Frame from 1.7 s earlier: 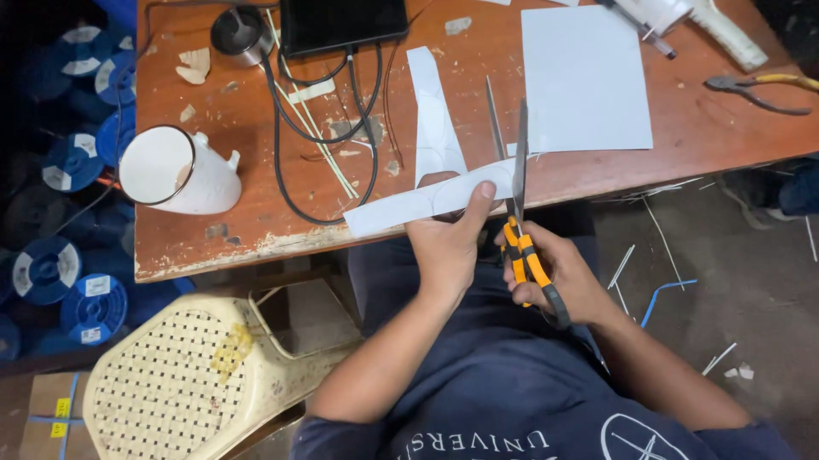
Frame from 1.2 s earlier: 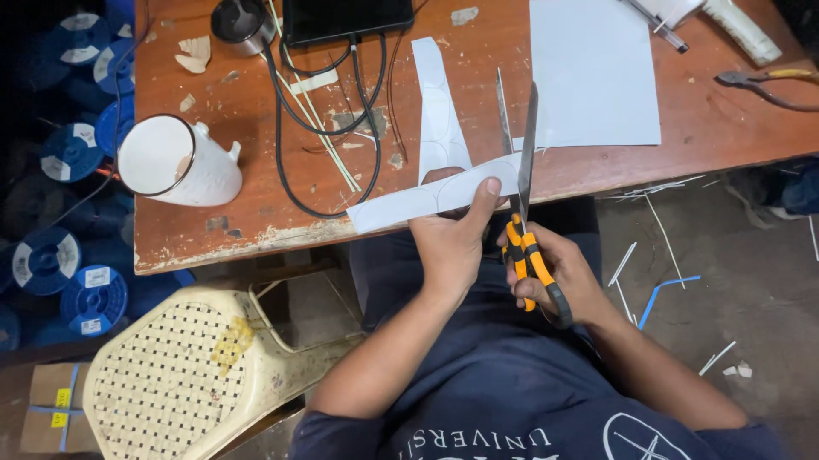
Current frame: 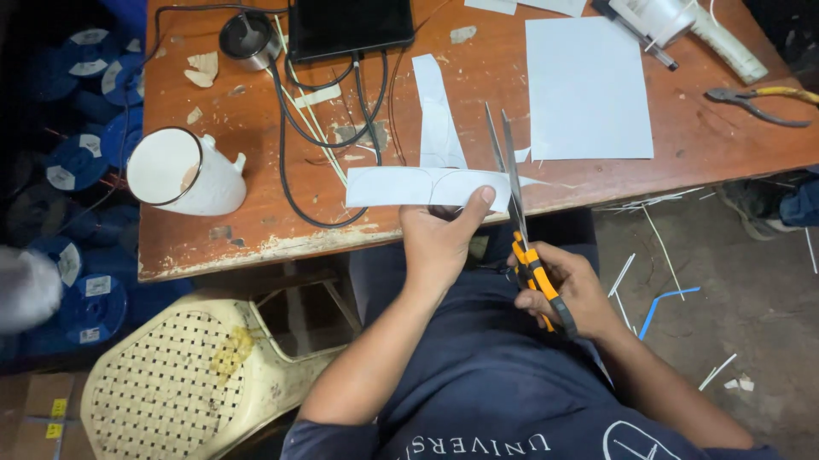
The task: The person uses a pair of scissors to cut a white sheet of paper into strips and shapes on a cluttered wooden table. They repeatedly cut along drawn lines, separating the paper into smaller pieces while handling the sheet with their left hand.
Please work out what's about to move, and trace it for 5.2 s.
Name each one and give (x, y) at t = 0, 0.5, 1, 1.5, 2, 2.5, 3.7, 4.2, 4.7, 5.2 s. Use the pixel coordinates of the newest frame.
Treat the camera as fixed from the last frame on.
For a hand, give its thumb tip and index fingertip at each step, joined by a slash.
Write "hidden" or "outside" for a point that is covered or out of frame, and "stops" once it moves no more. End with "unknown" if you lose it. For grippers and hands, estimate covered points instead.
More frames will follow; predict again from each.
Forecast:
orange and black scissors: (522, 239) (524, 246) (523, 248) (520, 248) (514, 253) (510, 255) (520, 237) (523, 241) stops
white paper strip with drawn outlines: (427, 188) (427, 161) (437, 146) (440, 135) (448, 135) (448, 138) (495, 163) (501, 162) (503, 167) (506, 168)
left hand: (486, 193)/(470, 183) (486, 191)/(467, 174) (479, 187)/(467, 183) (477, 186)/(466, 181) (472, 183)/(466, 182) (463, 172)/(455, 196) (500, 201)/(486, 224) (500, 202)/(493, 219) stops
right hand: (512, 302)/(508, 265) (516, 302)/(511, 264) (515, 306)/(510, 267) (514, 307)/(509, 269) (507, 310)/(505, 278) (504, 310)/(502, 281) (509, 296)/(505, 260) (513, 307)/(507, 264) (516, 314)/(509, 271) (514, 301)/(512, 271)

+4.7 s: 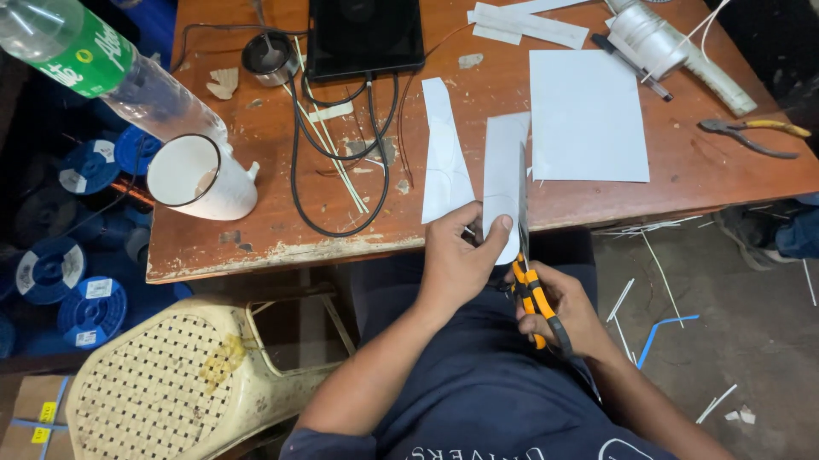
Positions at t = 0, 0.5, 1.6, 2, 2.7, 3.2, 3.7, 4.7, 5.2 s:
orange and black scissors: (522, 259) (524, 258) (531, 277) (527, 284) (522, 280) (512, 277) (510, 276) (512, 244) (528, 259)
white paper strip with drawn outlines: (504, 184) (507, 186) (525, 205) (520, 212) (524, 220) (516, 222) (515, 225) (518, 208) (507, 217)
rounded white paper cutout: hidden hidden hidden hidden hidden hidden hidden (456, 195) (781, 40)
left hand: (500, 220)/(493, 238) (504, 218)/(496, 238) (507, 242)/(498, 252) (491, 247)/(475, 264) (503, 237)/(483, 260) (494, 238)/(458, 256) (488, 236)/(446, 246) (475, 179)/(475, 182) (776, 0)/outside
right hand: (514, 327)/(508, 285) (512, 314)/(511, 286) (525, 340)/(521, 301) (520, 346)/(516, 311) (515, 345)/(508, 304) (508, 341)/(504, 307) (505, 339)/(503, 305) (500, 292)/(503, 270) (519, 313)/(517, 290)

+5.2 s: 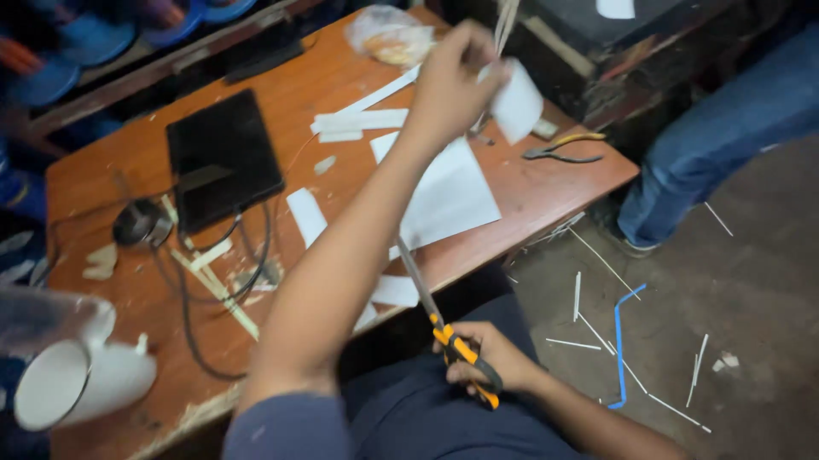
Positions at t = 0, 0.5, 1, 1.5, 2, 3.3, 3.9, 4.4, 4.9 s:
orange and black scissors: (436, 321) (475, 319) (478, 311) (466, 322) (447, 341) (406, 355) (399, 356) (403, 354) (407, 351)
white paper strip with drawn outlines: (397, 291) (397, 291) (403, 292) (376, 340) (351, 328) (332, 348) (332, 348) (333, 347) (328, 342)
rounded white paper cutout: (516, 101) (620, 9) hidden hidden hidden hidden hidden hidden hidden
left hand: (503, 72)/(488, 61) (541, 0)/(538, 1) (419, 340)/(407, 300) (365, 360)/(371, 343) (349, 343)/(325, 329) (349, 340)/(310, 324) (351, 341)/(318, 319) (347, 340)/(314, 321) (341, 338)/(314, 322)
right hand: (444, 378)/(439, 354) (481, 379)/(474, 348) (491, 383)/(465, 336) (470, 397)/(452, 343) (461, 414)/(441, 362) (421, 428)/(402, 369) (410, 430)/(399, 383) (414, 421)/(402, 378) (419, 414)/(407, 375)

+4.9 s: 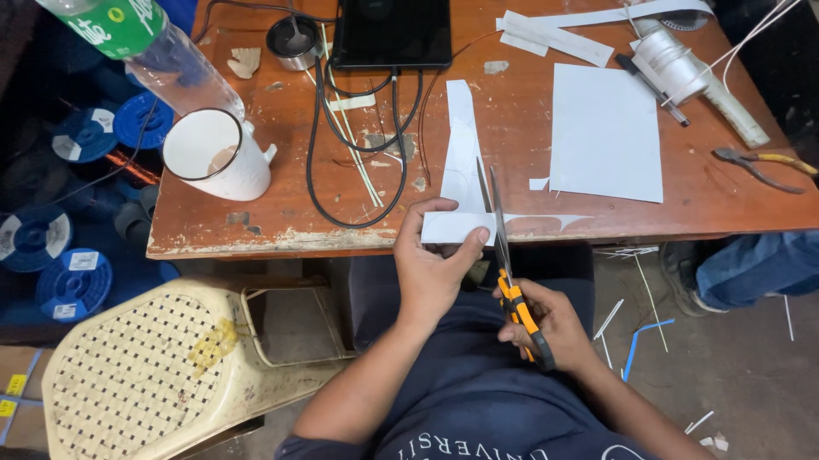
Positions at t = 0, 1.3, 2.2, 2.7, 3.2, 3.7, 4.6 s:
white paper strip with drawn outlines: (458, 229) (456, 214) (472, 222) (469, 223) (467, 223) (468, 225) (489, 233)
left hand: (478, 231)/(450, 205) (473, 229)/(457, 204) (482, 235)/(470, 225) (480, 237)/(467, 228) (475, 235)/(461, 234) (476, 222)/(474, 234) (490, 223)/(479, 257)

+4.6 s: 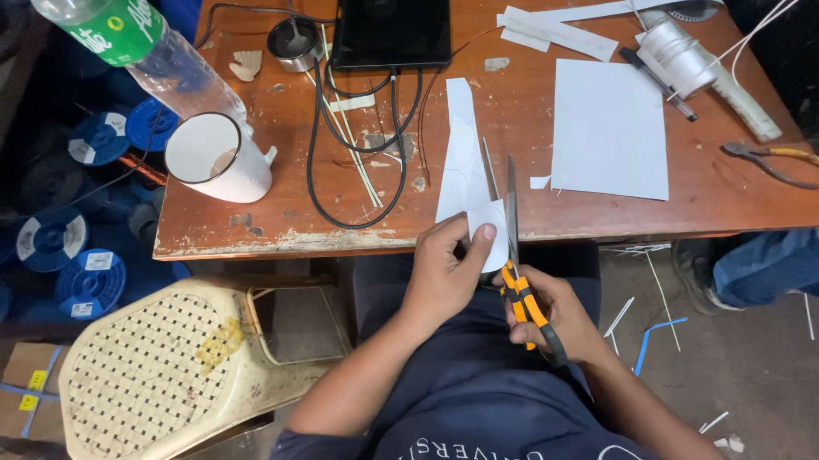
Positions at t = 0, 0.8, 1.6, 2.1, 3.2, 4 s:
orange and black scissors: (513, 268) (513, 268) (514, 276) (512, 279) (510, 281) (509, 293)
white paper strip with drawn outlines: (488, 234) (485, 238) (474, 247) (470, 250) (466, 255) (464, 262)
left hand: (489, 224)/(478, 258) (487, 225)/(472, 261) (475, 235)/(461, 259) (473, 242)/(458, 261) (469, 247)/(461, 264) (472, 258)/(442, 266)
right hand: (506, 337)/(496, 289) (505, 326)/(500, 285) (508, 340)/(505, 294) (509, 340)/(503, 295) (510, 343)/(501, 296) (508, 356)/(504, 321)

